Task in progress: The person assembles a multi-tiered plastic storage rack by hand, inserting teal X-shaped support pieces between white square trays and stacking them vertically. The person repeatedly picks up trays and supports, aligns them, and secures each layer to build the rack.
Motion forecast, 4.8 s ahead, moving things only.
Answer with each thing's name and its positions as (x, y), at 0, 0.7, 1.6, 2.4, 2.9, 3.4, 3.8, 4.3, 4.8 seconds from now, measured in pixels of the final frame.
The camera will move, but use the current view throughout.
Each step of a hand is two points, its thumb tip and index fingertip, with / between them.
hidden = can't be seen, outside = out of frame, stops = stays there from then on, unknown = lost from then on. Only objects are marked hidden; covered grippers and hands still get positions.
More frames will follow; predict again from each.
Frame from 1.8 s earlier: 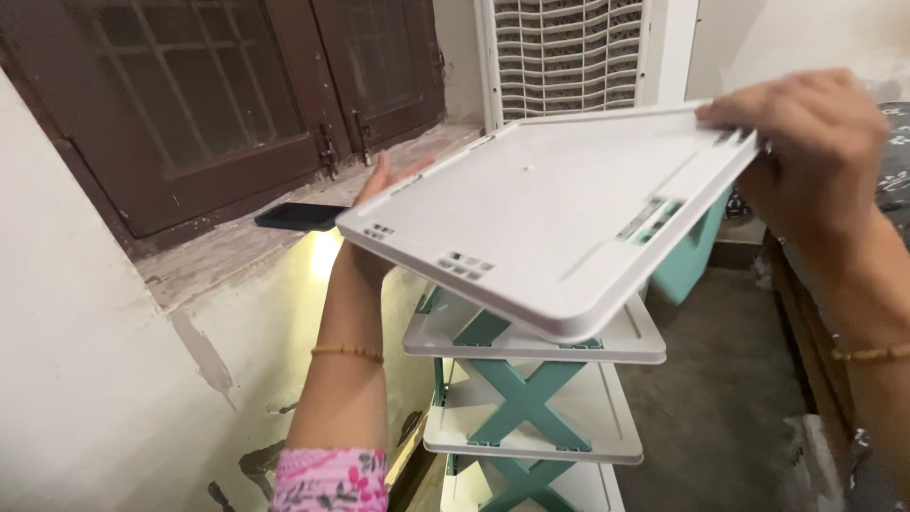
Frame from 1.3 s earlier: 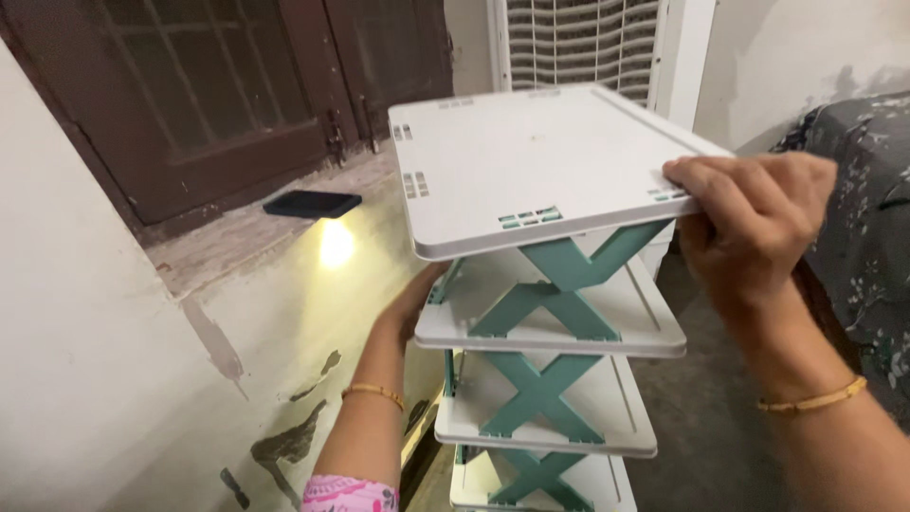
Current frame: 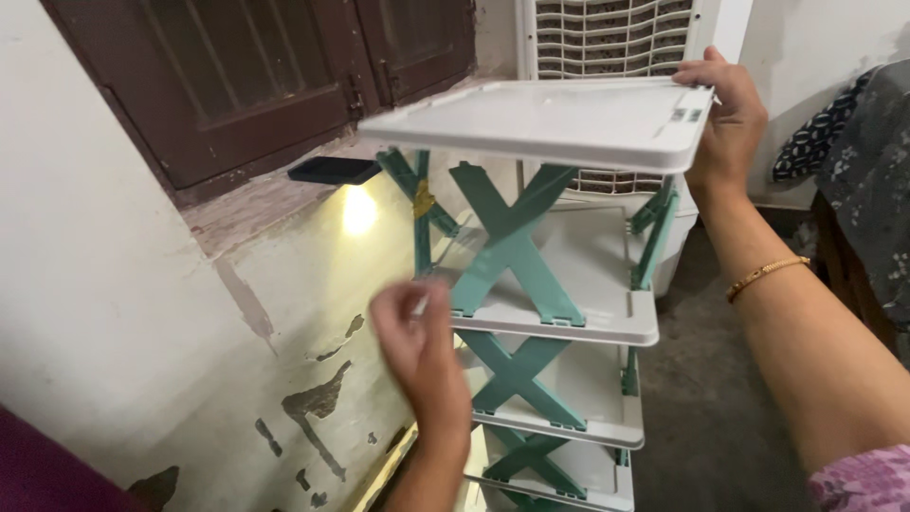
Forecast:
white square plastic tray: (547, 117) (559, 150) (522, 152) (495, 143) (509, 139) (492, 146) (510, 120) (533, 120) (517, 118)
white and teal tiered rack: (540, 363) (533, 352) (529, 355) (507, 358) (492, 342) (499, 343) (505, 343) (500, 330) (507, 318)
left hand: (438, 296)/(419, 285) (495, 235)/(479, 200) (431, 205)/(428, 181) (428, 205)/(425, 181) (508, 230)/(500, 181) (537, 241)/(527, 213) (539, 264)/(521, 238) (528, 264)/(509, 233) (532, 266)/(514, 239)
right hand: (683, 80)/(678, 80) (663, 119)/(673, 94) (666, 118)/(666, 62) (617, 258)/(607, 194) (652, 137)/(632, 124) (639, 188)/(635, 174) (645, 232)/(631, 203) (672, 238)/(661, 208) (658, 223)/(645, 199)

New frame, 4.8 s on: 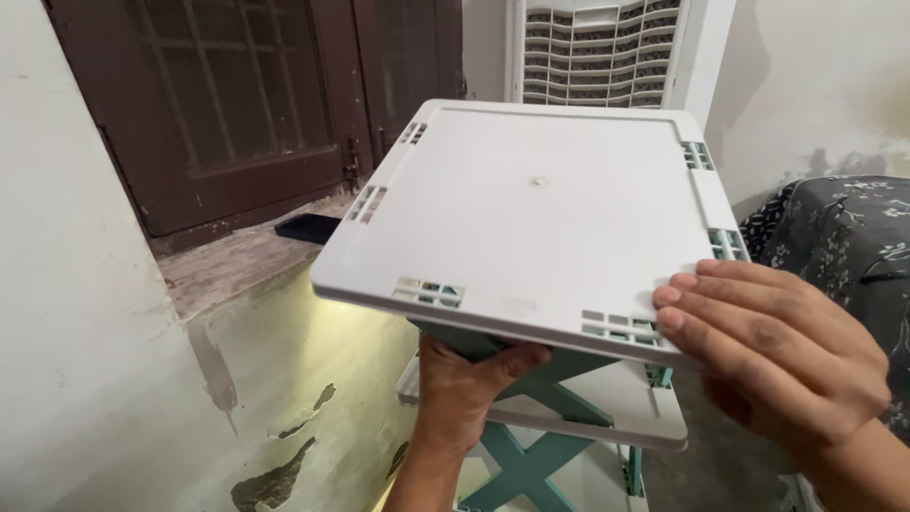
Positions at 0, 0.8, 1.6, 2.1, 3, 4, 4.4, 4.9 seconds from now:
white square plastic tray: (537, 213) (507, 255) (518, 263) (521, 258) (484, 260) (560, 268) (570, 265) (562, 273)
white and teal tiered rack: (547, 434) (535, 485) (535, 485) (535, 485) (513, 489) (569, 487) (574, 479) (537, 482)
left hand: (541, 355)/(522, 326) (528, 334)/(398, 293) (612, 330)/(583, 294) (577, 366)/(511, 288) (476, 297)/(502, 294) (575, 392)/(577, 368) (576, 395)/(583, 369) (525, 390)/(497, 373)
right hand: (679, 328)/(665, 302) (650, 288)/(635, 280) (600, 339)/(610, 309) (642, 346)/(629, 307) (531, 278)/(526, 266) (596, 376)/(583, 344) (600, 381)/(590, 343) (598, 348)/(572, 318)

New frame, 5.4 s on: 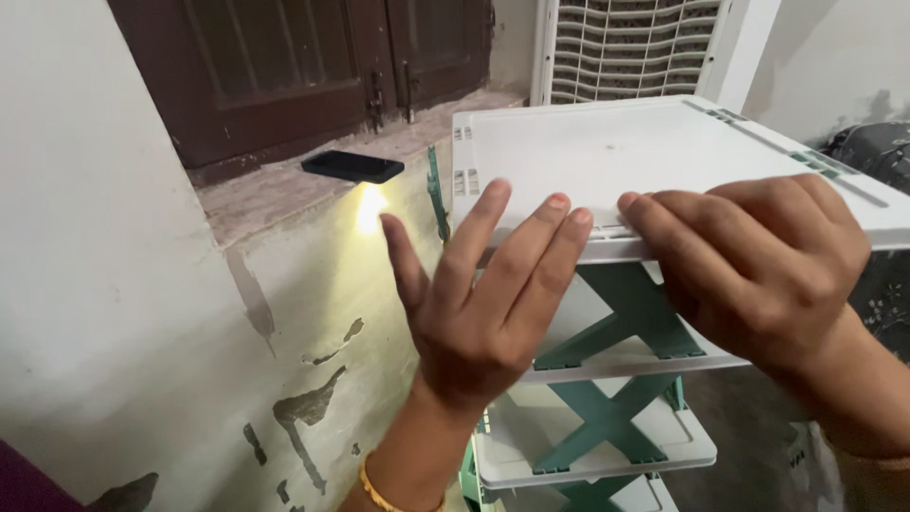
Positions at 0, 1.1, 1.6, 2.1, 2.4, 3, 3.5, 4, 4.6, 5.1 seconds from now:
white square plastic tray: (626, 164) (635, 203) (642, 210) (640, 229) (661, 211) (670, 204) (606, 140) (599, 160) (586, 158) (589, 151)
white and teal tiered rack: (597, 405) (599, 433) (593, 414) (591, 404) (584, 403) (593, 419) (583, 405) (577, 397) (584, 376) (584, 363)
left hand: (563, 250)/(579, 227) (561, 258)/(513, 214) (491, 247)/(470, 219) (505, 289)/(470, 288) (567, 292)/(516, 289) (550, 303)/(511, 277) (571, 280)/(567, 272) (571, 283)/(566, 274) (586, 291)/(580, 280) (590, 282)/(578, 277)
right hand: (639, 232)/(632, 204) (581, 285)/(637, 219) (585, 248)/(632, 192) (644, 241)/(715, 185) (686, 235)/(746, 175) (697, 218)/(706, 216) (703, 180)/(717, 185) (693, 206)/(707, 192) (697, 206)/(705, 187) (702, 226)/(712, 191)

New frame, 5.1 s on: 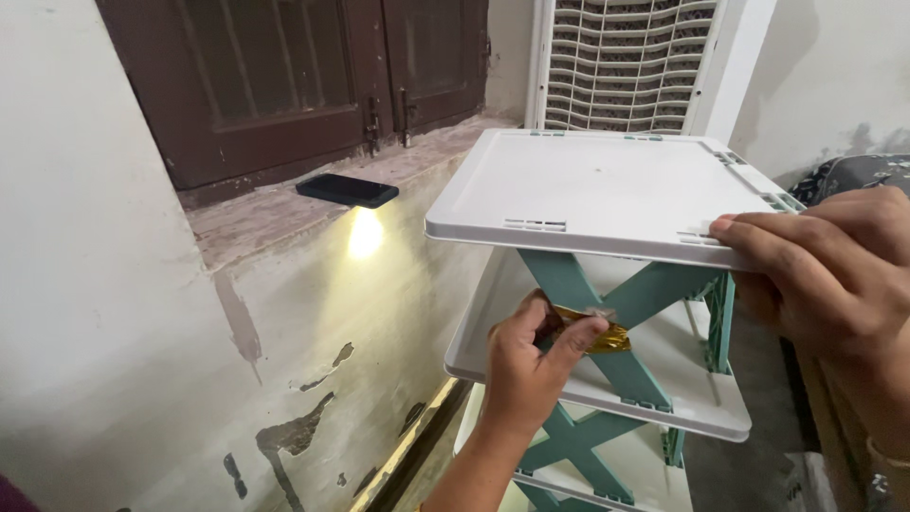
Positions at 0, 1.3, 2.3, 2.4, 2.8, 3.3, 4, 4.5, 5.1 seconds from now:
white square plastic tray: (597, 188) (611, 182) (620, 178) (622, 182) (616, 188) (620, 197) (616, 192) (624, 193) (626, 196)
white and teal tiered rack: (597, 405) (630, 379) (630, 379) (630, 379) (630, 379) (630, 379) (630, 379) (595, 422) (620, 418)
left hand: (602, 321)/(588, 314) (690, 294)/(653, 235) (686, 282)/(643, 243) (686, 281)/(640, 245) (690, 301)/(657, 225) (694, 282)/(655, 237) (692, 323)/(654, 238) (488, 235)/(497, 213) (608, 258)/(620, 245)
right hand: (713, 264)/(723, 230) (712, 307)/(782, 244) (715, 265)/(746, 249) (710, 267)/(744, 253) (684, 277)/(740, 249) (656, 300)/(684, 243) (670, 296)/(694, 238) (576, 302)/(613, 231) (650, 284)/(692, 251)

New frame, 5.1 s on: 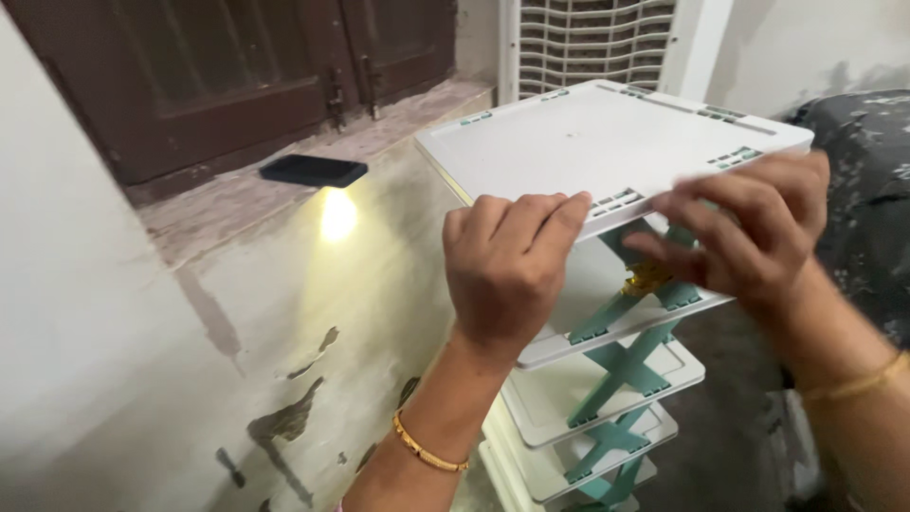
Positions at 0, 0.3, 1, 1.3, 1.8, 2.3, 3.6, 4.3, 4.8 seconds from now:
white square plastic tray: (586, 145) (608, 135) (623, 124) (614, 122) (609, 120) (595, 129) (628, 142) (671, 153) (670, 123)
white and teal tiered rack: (590, 370) (613, 359) (617, 342) (612, 337) (611, 337) (619, 338) (633, 365) (629, 380) (651, 369)
left hand: (572, 211)/(582, 197) (586, 197)/(601, 183) (602, 215)/(620, 182) (596, 212)/(621, 180) (612, 216)/(627, 189) (615, 247)/(617, 189) (604, 220)/(623, 191) (604, 212)/(655, 185) (623, 214)/(670, 186)
right hand: (619, 234)/(657, 197) (619, 249)/(687, 212) (621, 243)/(680, 223) (631, 232)/(689, 221) (628, 239)/(694, 223) (625, 244)/(695, 177) (615, 222)/(673, 190) (638, 231)/(695, 219) (636, 233)/(704, 219)

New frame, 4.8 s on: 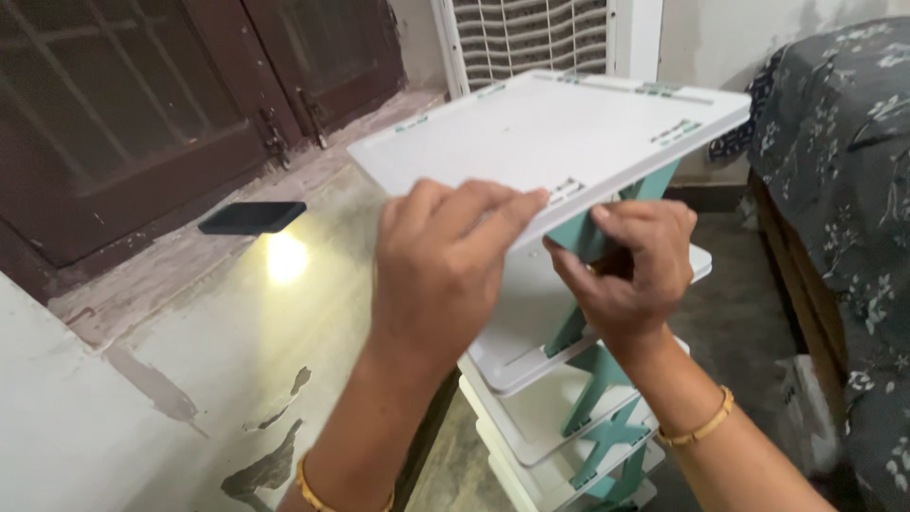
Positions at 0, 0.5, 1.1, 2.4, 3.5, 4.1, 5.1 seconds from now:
white square plastic tray: (533, 135) (483, 135) (479, 135) (472, 128) (505, 141) (517, 154) (528, 166)
white and teal tiered rack: (562, 377) (546, 341) (397, 261) (526, 353) (538, 357) (541, 366) (530, 382)
left hand: (510, 228)/(543, 197) (548, 245)/(534, 204) (538, 239)/(528, 223) (520, 234)/(510, 213) (492, 206)/(499, 191) (452, 248)/(403, 220) (441, 252)/(416, 217)
right hand: (545, 238)/(598, 219) (547, 243)/(602, 215) (547, 243)/(599, 185) (535, 240)/(564, 216) (514, 209)/(549, 183) (559, 210)/(595, 179) (635, 200)/(688, 161)

